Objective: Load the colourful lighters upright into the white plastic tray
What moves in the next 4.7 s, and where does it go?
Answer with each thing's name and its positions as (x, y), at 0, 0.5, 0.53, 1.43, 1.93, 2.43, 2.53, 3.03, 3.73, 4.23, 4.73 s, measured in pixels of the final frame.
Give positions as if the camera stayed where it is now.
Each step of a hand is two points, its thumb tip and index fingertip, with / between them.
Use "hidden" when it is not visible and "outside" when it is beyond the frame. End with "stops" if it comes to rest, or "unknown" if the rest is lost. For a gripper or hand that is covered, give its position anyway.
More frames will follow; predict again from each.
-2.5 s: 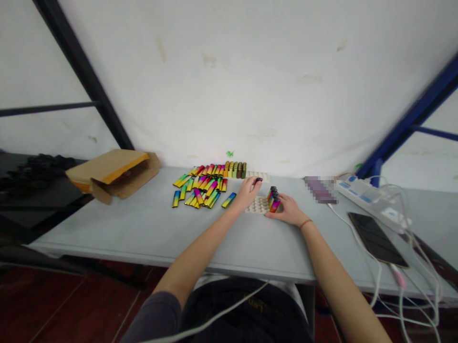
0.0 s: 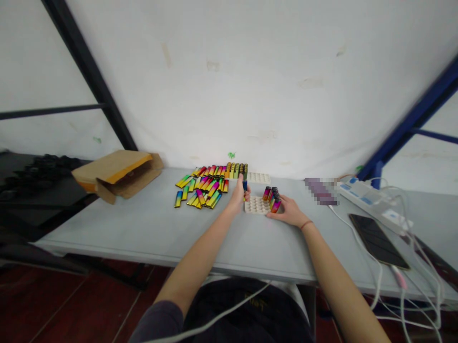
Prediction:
blue-gold lighter: (245, 188) (242, 188) (242, 188) (240, 186) (262, 193) stops
left hand: (242, 171)/(248, 189) (239, 179)/(243, 189) (238, 179)/(243, 189) (236, 174)/(243, 184) (266, 194)/(267, 190) (267, 194)/(269, 190) (267, 194)/(269, 190) (268, 195)/(269, 190) (184, 189)/(181, 188) (185, 198)/(182, 195) (181, 198)/(179, 194)

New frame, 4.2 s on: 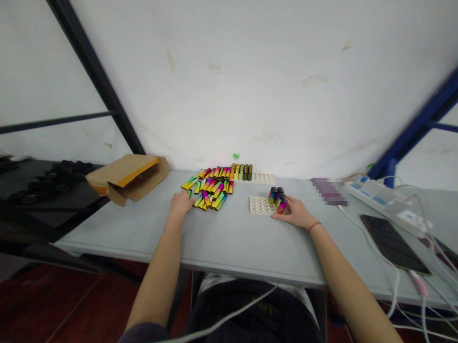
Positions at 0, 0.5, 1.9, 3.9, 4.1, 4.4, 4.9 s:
blue-gold lighter: hidden hidden (236, 197) hidden (242, 187) (253, 187) (270, 193)
green-gold lighter: hidden (187, 194) (244, 187) stops
left hand: (191, 199)/(189, 196) (187, 199)/(186, 195) (238, 199)/(234, 199) unknown

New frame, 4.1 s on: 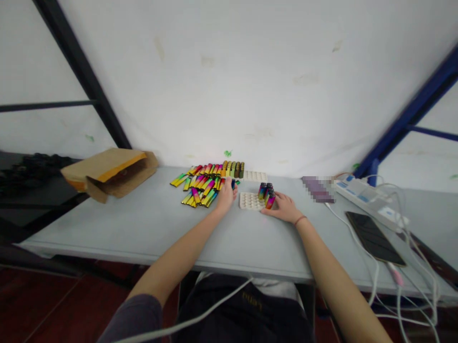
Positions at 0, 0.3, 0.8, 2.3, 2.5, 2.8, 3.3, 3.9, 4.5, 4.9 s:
blue-gold lighter: (233, 185) (245, 185) (262, 191) (262, 192) (262, 192) (262, 192) (262, 192) (262, 192) hidden hidden
green-gold lighter: (238, 182) (238, 182) (238, 182) (237, 188) (240, 189) (237, 190) (238, 190) (234, 190) (258, 191) (262, 195)
left hand: (231, 177)/(236, 187) (250, 186)/(251, 184) (262, 196)/(264, 190) (238, 177)/(241, 181) (239, 174)/(244, 182) (233, 174)/(238, 192) (237, 182)/(238, 193) (231, 180)/(234, 191) (262, 192)/(263, 191) (261, 198)/(264, 190)

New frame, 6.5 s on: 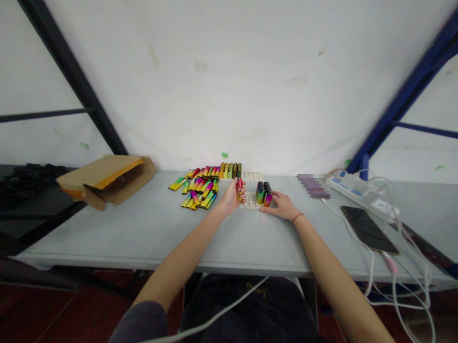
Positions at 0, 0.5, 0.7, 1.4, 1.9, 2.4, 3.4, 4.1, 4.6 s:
red-gold lighter: (239, 187) (237, 192) (236, 192) (235, 191) (258, 195) (259, 196) (261, 200) stops
pink-gold lighter: (195, 197) (195, 197) (195, 197) (195, 197) (195, 197) (195, 197) (195, 197) (193, 191) (232, 184)
left hand: (239, 174)/(244, 184) (235, 179)/(238, 195) (234, 183)/(236, 195) (232, 181)/(236, 193) (261, 198)/(264, 194) (262, 200)/(262, 192) (200, 185)/(193, 190) (197, 185)/(191, 191) (236, 173)/(237, 177)

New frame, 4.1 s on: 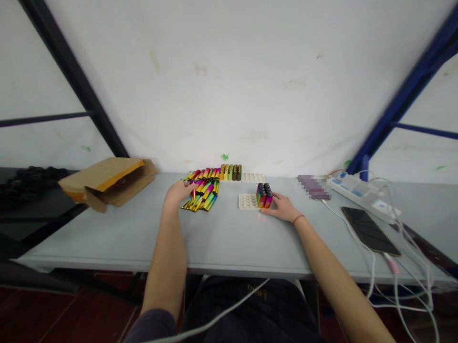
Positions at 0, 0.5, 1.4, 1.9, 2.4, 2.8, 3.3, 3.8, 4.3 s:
pink-gold lighter: (194, 192) (233, 186) (231, 193) (230, 194) (235, 186) (251, 184) (254, 185) stops
left hand: (198, 186)/(192, 192) (237, 175)/(237, 179) (228, 183)/(231, 196) (229, 182)/(231, 192) (235, 175)/(238, 181) (253, 187)/(255, 186) (254, 192)/(256, 185) (208, 189)/(204, 193) (209, 187)/(210, 188)

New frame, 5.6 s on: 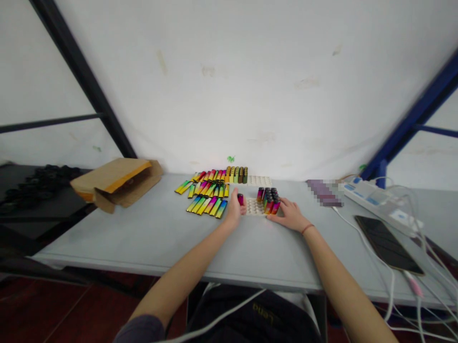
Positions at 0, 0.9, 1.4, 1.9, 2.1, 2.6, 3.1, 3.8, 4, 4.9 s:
pink-gold lighter: (240, 199) (236, 196) (258, 193) (260, 197) stops
blue-gold lighter: (221, 209) (221, 209) (221, 209) (221, 209) (221, 209) (234, 193) (234, 199) (232, 197) stops
left hand: (238, 184)/(241, 203) (233, 183)/(239, 198) (260, 193)/(261, 191) (251, 196)/(253, 189) (226, 200)/(222, 200) (237, 194)/(235, 199) (229, 177)/(236, 196) (229, 182)/(234, 198) (228, 186)/(233, 196) (227, 180)/(234, 189)

